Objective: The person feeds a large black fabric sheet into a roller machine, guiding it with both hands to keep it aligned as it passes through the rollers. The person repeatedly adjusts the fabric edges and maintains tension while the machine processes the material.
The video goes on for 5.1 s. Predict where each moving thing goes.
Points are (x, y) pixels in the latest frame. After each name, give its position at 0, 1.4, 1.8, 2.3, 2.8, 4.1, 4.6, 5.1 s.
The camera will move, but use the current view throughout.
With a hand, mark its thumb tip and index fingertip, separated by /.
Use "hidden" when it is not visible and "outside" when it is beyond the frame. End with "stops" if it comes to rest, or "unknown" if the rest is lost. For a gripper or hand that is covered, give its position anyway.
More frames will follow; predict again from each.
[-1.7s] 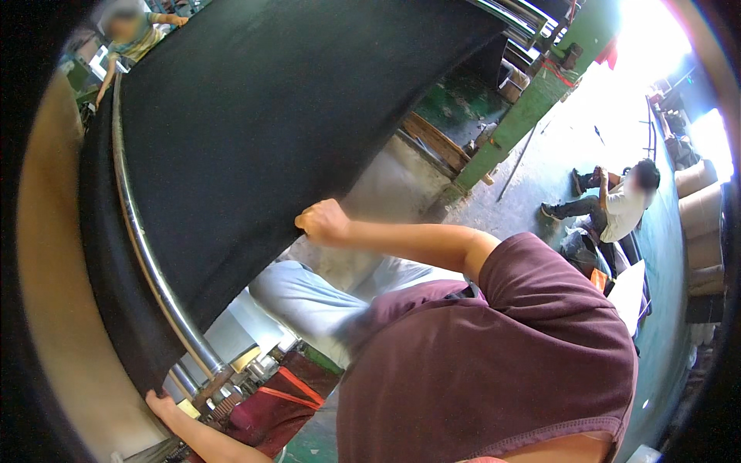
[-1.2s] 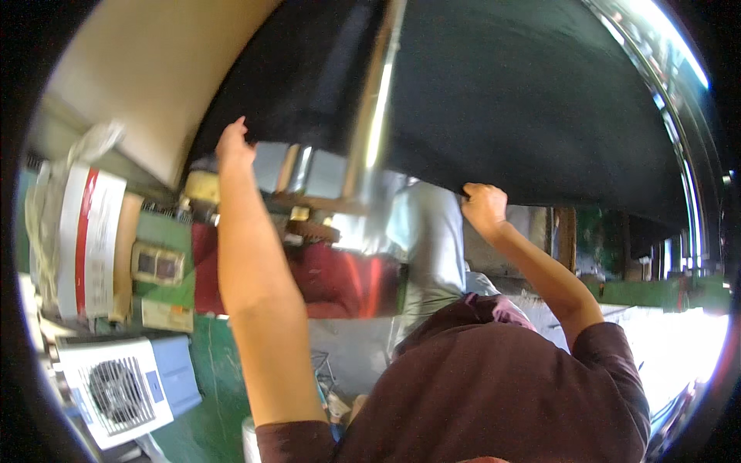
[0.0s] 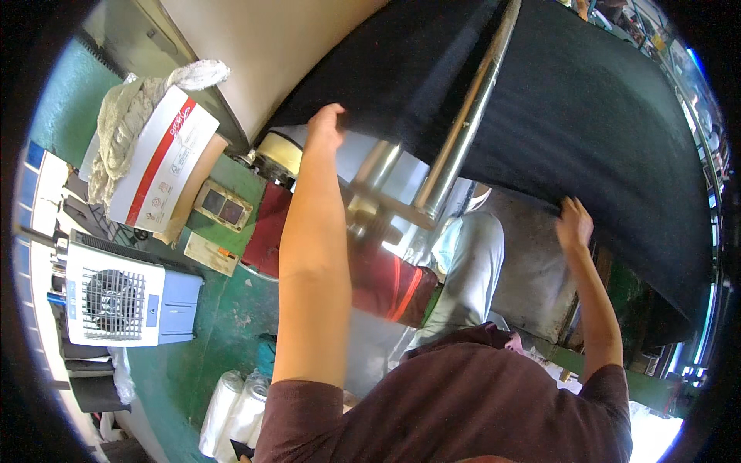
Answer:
large black fabric sheet: (538, 110) (539, 135) (524, 129) (527, 120) (523, 132) (517, 128) (514, 124) (544, 131)
left hand: (332, 110)/(331, 106) (318, 112)/(313, 116) (315, 114)/(315, 110) (304, 115)/(304, 111) (311, 108)/(309, 108) (308, 114)/(304, 111) (316, 112)/(316, 106) (310, 114)/(307, 112)
right hand: (565, 216)/(567, 202) (509, 234)/(509, 235) (474, 215)/(474, 216) (558, 209)/(557, 203) (567, 268)/(570, 268) (476, 216)/(475, 219) (502, 254)/(508, 257) (636, 248)/(624, 246)

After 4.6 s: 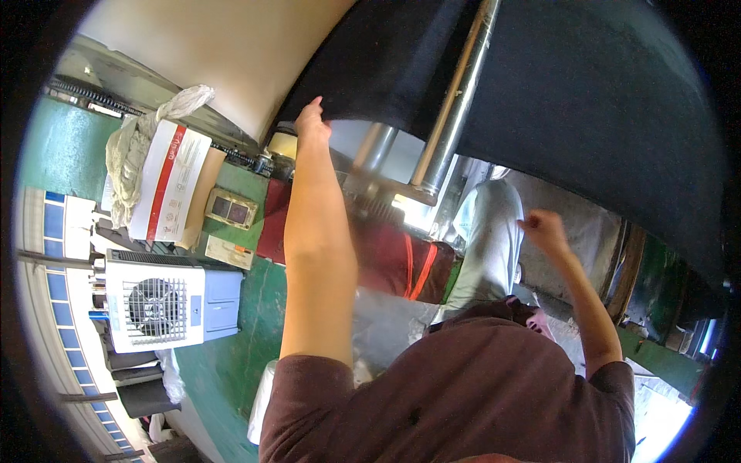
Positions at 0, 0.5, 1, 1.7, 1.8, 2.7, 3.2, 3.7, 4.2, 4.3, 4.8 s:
large black fabric sheet: (521, 87) (547, 90) (553, 96) (543, 89) (549, 87) (540, 86) (542, 77) (545, 73) (555, 79) (552, 75) (549, 77)
left hand: (319, 103)/(318, 97) (314, 106)/(311, 105) (317, 104)/(314, 103) (306, 105)/(305, 112) (320, 100)/(317, 104) (311, 107)/(312, 106) (324, 103)/(323, 102) (329, 97)/(331, 93) (315, 107)/(314, 107) (316, 106)/(314, 107) (324, 100)/(324, 100)
right hand: (521, 224)/(528, 227) (664, 214)/(651, 212) (620, 230)/(613, 250) (560, 207)/(558, 233) (552, 203)/(551, 231) (468, 164)/(475, 198) (616, 230)/(607, 222) (658, 229)/(656, 235) (621, 237)/(617, 248) (612, 237)/(608, 250) (565, 227)/(562, 240)

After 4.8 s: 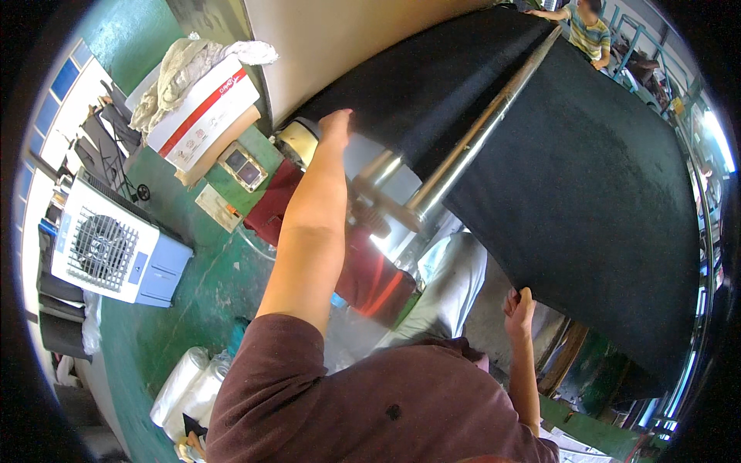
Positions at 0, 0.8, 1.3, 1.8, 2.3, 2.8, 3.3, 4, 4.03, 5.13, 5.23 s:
large black fabric sheet: (544, 156) (537, 151) (531, 149) (538, 145) (568, 139) (616, 172) (608, 167) (614, 169) (614, 171) (544, 149) (548, 151)
right hand: (521, 286)/(516, 297) (464, 244)/(465, 261) (436, 213)/(437, 230) (580, 268)/(575, 274) (532, 292)/(533, 288) (508, 267)/(497, 273) (467, 246)/(469, 251) (535, 261)/(529, 259) (549, 267)/(543, 266) (575, 305)/(569, 310) (568, 306)/(563, 312)

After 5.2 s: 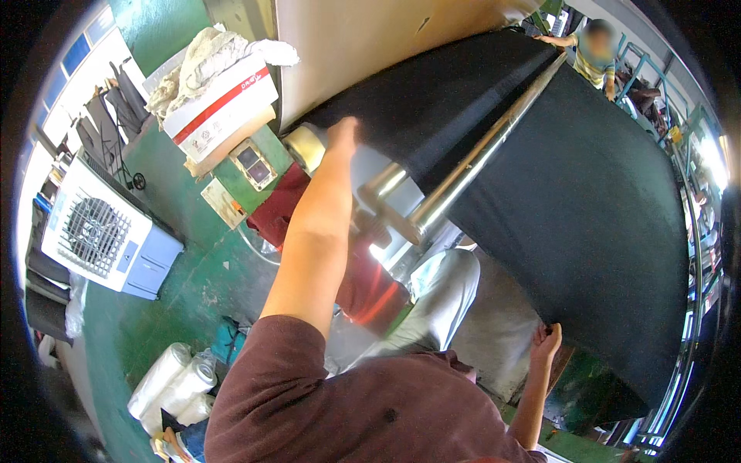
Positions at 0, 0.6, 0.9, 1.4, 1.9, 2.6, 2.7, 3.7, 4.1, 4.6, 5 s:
large black fabric sheet: (544, 174) (539, 170) (536, 166) (533, 163) (532, 160) (538, 167) stops
left hand: (357, 121)/(358, 118) (340, 123)/(335, 127) (341, 119)/(336, 123) (350, 125)/(342, 126) (343, 122)/(338, 123) (373, 135)/(380, 125) (373, 140)/(381, 129) (342, 127)/(348, 123) (359, 126)/(361, 124) (346, 125)/(344, 124) (340, 124)/(338, 129)
right hand: (555, 323)/(550, 328) (511, 291)/(508, 304) (494, 277)/(493, 292) (458, 251)/(460, 266) (535, 262)/(528, 263) (561, 309)/(562, 312) (563, 308)/(565, 308) (579, 315)/(586, 311) (551, 318)/(552, 324) (527, 296)/(528, 308) (498, 280)/(504, 288)

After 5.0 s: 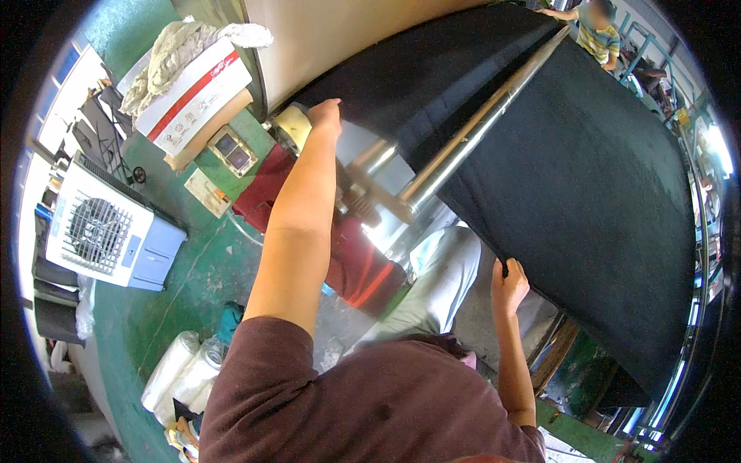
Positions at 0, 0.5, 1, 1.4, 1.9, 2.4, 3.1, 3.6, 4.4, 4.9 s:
large black fabric sheet: (544, 145) (540, 139) (538, 138) (543, 138) (543, 154) (549, 154) (539, 147) (540, 150) (540, 161) (535, 163)
left hand: (337, 101)/(335, 106) (352, 99)/(348, 102) (353, 108)/(360, 102) (354, 104)/(357, 97) (351, 101)/(351, 98) (346, 100)/(342, 100) (353, 102)/(352, 102) (344, 105)/(347, 99) (351, 101)/(351, 99) (336, 99)/(332, 99)
right hand: (501, 262)/(508, 271) (469, 239)/(477, 237) (446, 206)/(449, 200) (547, 235)/(551, 227) (545, 295)/(546, 293) (505, 275)/(509, 278) (466, 234)/(465, 238) (462, 202)/(460, 201) (538, 297)/(541, 301) (510, 274)/(514, 276)

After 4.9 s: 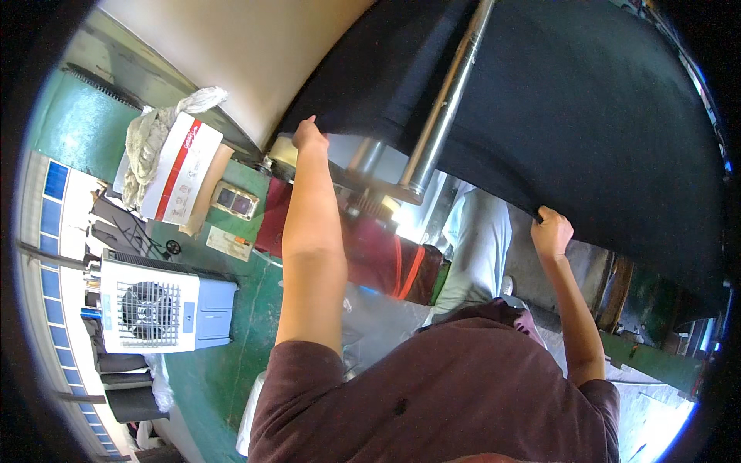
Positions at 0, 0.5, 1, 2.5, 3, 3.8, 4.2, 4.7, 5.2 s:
large black fabric sheet: (521, 98) (515, 98) (514, 93) (512, 109) (506, 110) stops
left hand: (313, 116)/(310, 117) (322, 115)/(321, 114) (315, 119)/(318, 110) (322, 111)/(323, 109) (314, 122)/(311, 117) (308, 122)/(310, 115) (303, 125)/(301, 120) (318, 115)/(319, 111) (312, 120)/(311, 115)
right hand: (540, 219)/(545, 220) (495, 202)/(496, 203) (468, 171)/(467, 171) (530, 219)/(528, 215) (484, 201)/(482, 200) (607, 214)/(609, 206) (573, 207)/(577, 220) (527, 197)/(532, 213) (478, 180)/(490, 195)

